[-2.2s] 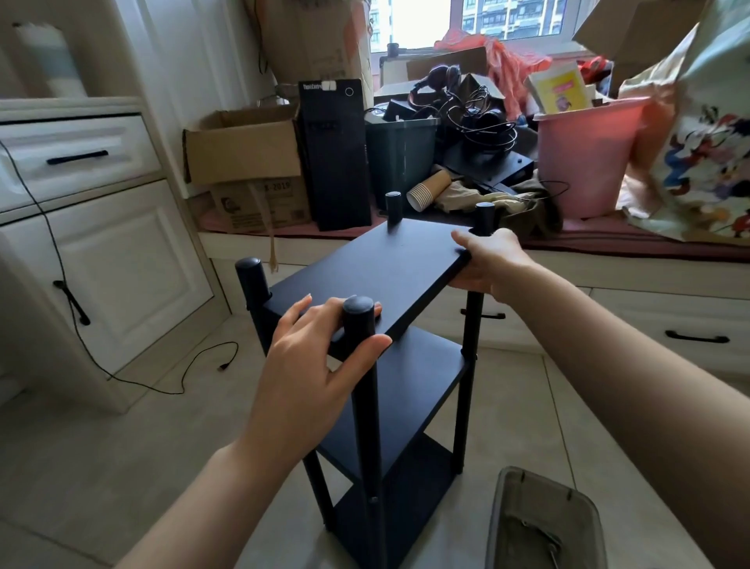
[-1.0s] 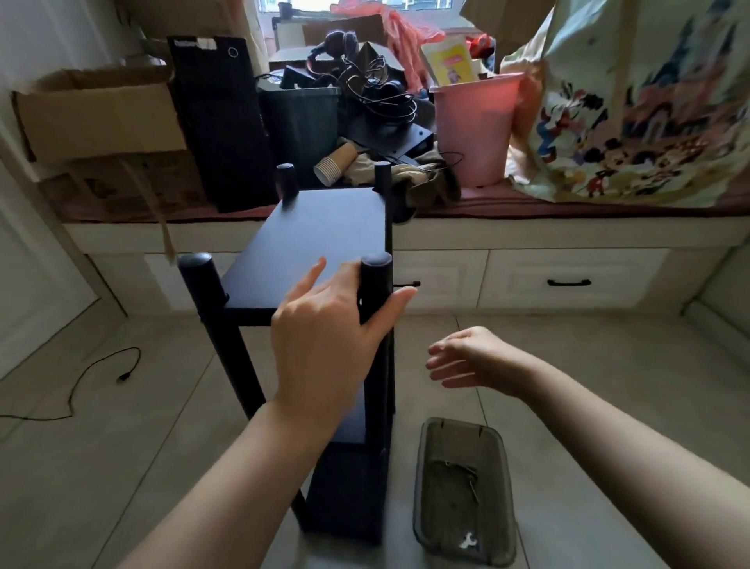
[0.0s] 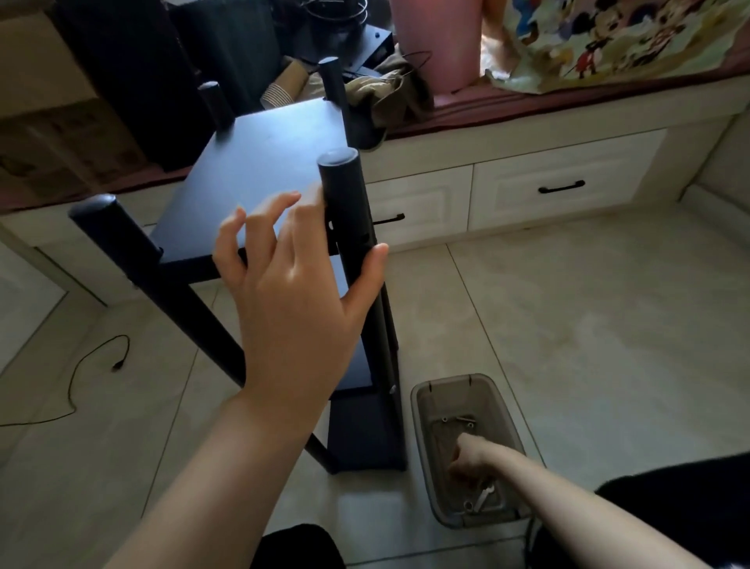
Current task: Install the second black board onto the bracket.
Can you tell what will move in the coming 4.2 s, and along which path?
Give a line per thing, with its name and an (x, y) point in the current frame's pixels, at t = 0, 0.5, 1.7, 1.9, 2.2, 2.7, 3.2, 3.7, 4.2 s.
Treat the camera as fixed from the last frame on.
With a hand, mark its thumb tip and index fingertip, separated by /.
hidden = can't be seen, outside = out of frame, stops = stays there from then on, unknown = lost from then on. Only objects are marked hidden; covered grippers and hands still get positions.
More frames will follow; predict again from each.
black three-tier shelf rack: (334, 299) (327, 285) (301, 339) (301, 339) (311, 326) (311, 323) (312, 325) (308, 328) (307, 330)
silver bolt: hidden hidden (408, 302) (404, 246) (390, 244) (393, 243) (389, 250) (382, 254) (369, 243)
left hand: (365, 237)/(310, 200) (366, 231)/(315, 197) (330, 225)/(305, 204) (357, 262)/(348, 302) (322, 250)/(337, 240) (323, 227)/(348, 224) (322, 233)/(345, 225) (321, 227)/(343, 228) (341, 245)/(363, 237)
right hand: (448, 470)/(457, 468) (461, 450)/(463, 443) (417, 304)/(428, 299) (430, 255)/(438, 251) (412, 262)/(424, 254) (414, 264)/(425, 254) (404, 281)/(421, 267) (397, 282)/(413, 267) (373, 252)/(378, 245)

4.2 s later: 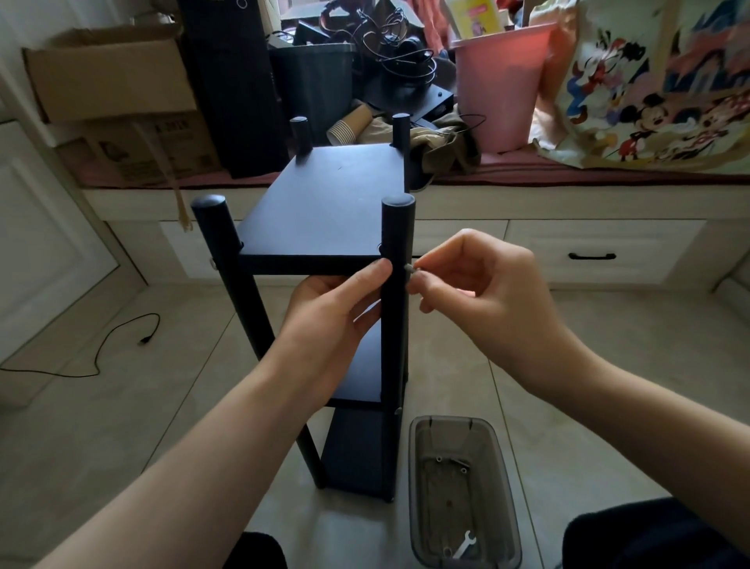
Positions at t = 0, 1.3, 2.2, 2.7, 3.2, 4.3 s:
left hand: (385, 267)/(405, 264) (375, 249)/(398, 253) (374, 251)/(392, 253) (375, 251)/(395, 252) (373, 251)/(391, 249) (365, 254)/(342, 267)
right hand: (411, 278)/(417, 273) (399, 266)/(414, 275) (401, 264)/(414, 276) (400, 259)/(415, 274) (401, 272)/(409, 275) (398, 271)/(385, 241)

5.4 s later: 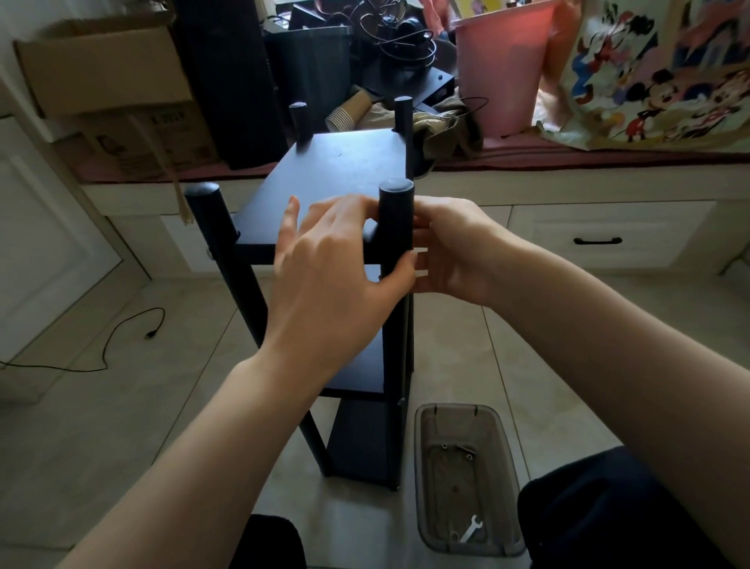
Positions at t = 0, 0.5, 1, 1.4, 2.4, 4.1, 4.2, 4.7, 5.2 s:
black three-tier shelf rack: (349, 319) (347, 317) (345, 318) (344, 321) (372, 288) (384, 278) (385, 279) (359, 308) (306, 323)
left hand: (411, 248)/(385, 222) (405, 246)/(380, 223) (404, 245)/(372, 224) (404, 245)/(374, 226) (401, 232)/(369, 215) (422, 235)/(390, 217) (425, 234)/(394, 217) (435, 233)/(403, 217) (324, 202)/(299, 191)
right hand: (383, 205)/(369, 222) (379, 206)/(358, 230) (380, 206)/(361, 228) (420, 276)/(408, 294) (447, 448)/(447, 443) (496, 382)/(493, 388) (500, 378)/(495, 382) (416, 287)/(426, 295) (346, 265)/(346, 281)

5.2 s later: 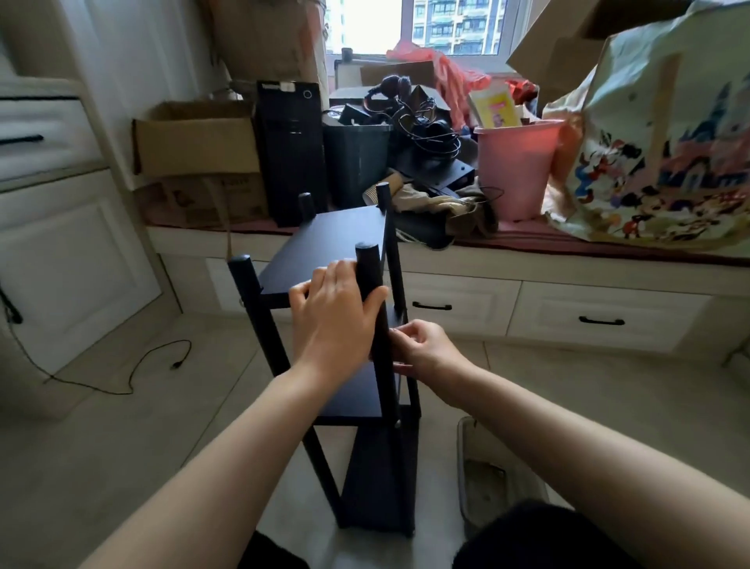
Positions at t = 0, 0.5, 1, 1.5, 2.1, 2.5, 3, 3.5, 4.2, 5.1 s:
black three-tier shelf rack: (352, 370) (276, 360) (267, 394) (266, 425) (264, 429) (261, 428) (259, 427) (258, 426) (256, 435) (263, 439)
left hand: (380, 279)/(360, 268) (204, 298)/(195, 295) (158, 436)/(157, 435) (165, 517)/(164, 514) (166, 537)/(160, 535) (166, 543)/(161, 536) (173, 538)/(163, 538) (168, 536)/(167, 507) (183, 562)/(173, 495) (190, 563)/(203, 514)
right hand: (385, 325)/(383, 338) (300, 352)/(300, 360) (269, 402)/(273, 403) (265, 451)/(269, 451) (235, 483)/(228, 477) (225, 487)/(209, 502) (166, 500)/(191, 512) (170, 502)/(187, 515) (200, 500)/(184, 515) (184, 404)/(182, 414)

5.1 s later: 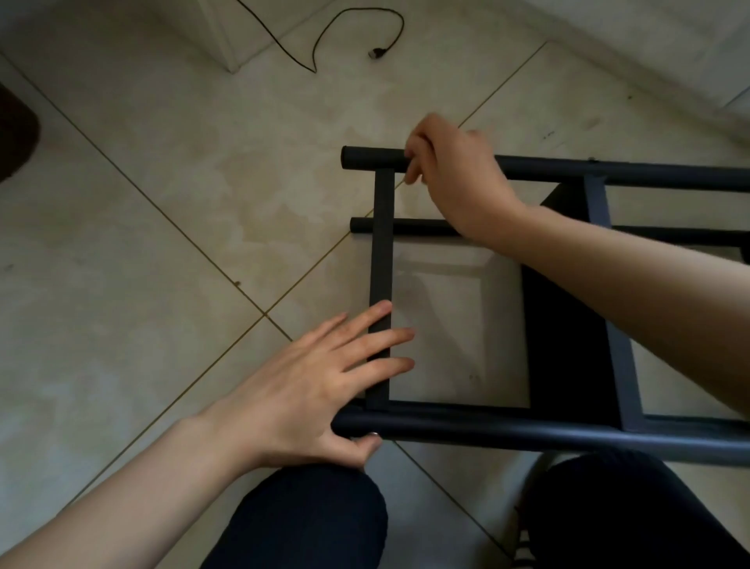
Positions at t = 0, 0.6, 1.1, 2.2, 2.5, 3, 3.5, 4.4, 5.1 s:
black three-tier shelf rack: (574, 305) (569, 302) (579, 298) (585, 290) stops
left hand: (383, 435)/(409, 355) (391, 430)/(396, 327) (407, 430)/(407, 336) (407, 429)/(410, 343) (400, 435)/(411, 352) (401, 434)/(407, 362) (402, 437)/(407, 365) (401, 437)/(410, 360) (403, 437)/(403, 356)
right hand: (423, 132)/(409, 150) (412, 128)/(405, 149) (408, 132)/(402, 151) (390, 388)/(408, 406) (389, 388)/(400, 406) (388, 386)/(401, 408) (417, 382)/(398, 377) (410, 370)/(403, 379) (392, 391)/(387, 400)

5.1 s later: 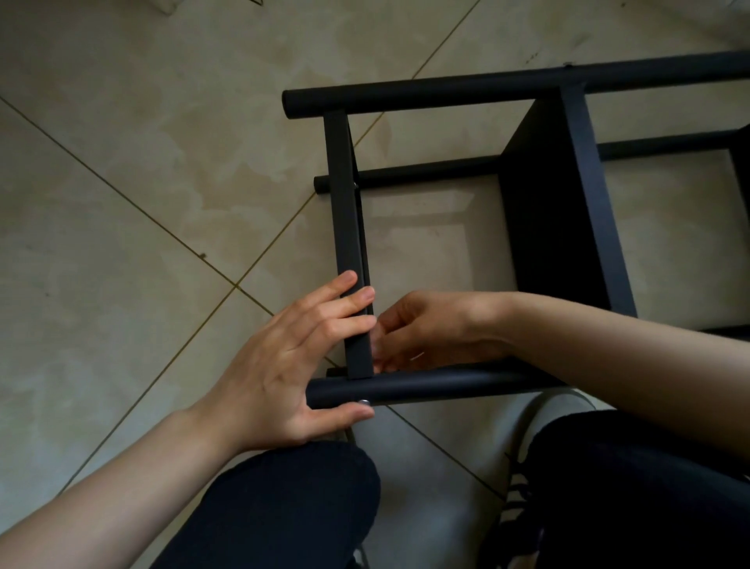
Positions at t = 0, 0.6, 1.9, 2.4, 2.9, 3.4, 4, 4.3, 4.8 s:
right hand: (367, 352)/(363, 362) (361, 355)/(370, 368) (350, 357)/(374, 376) (364, 359)/(366, 371) (364, 363)/(360, 373) (361, 365)/(366, 378) (350, 363)/(365, 375) (362, 362)/(380, 376) (361, 362)/(371, 376)

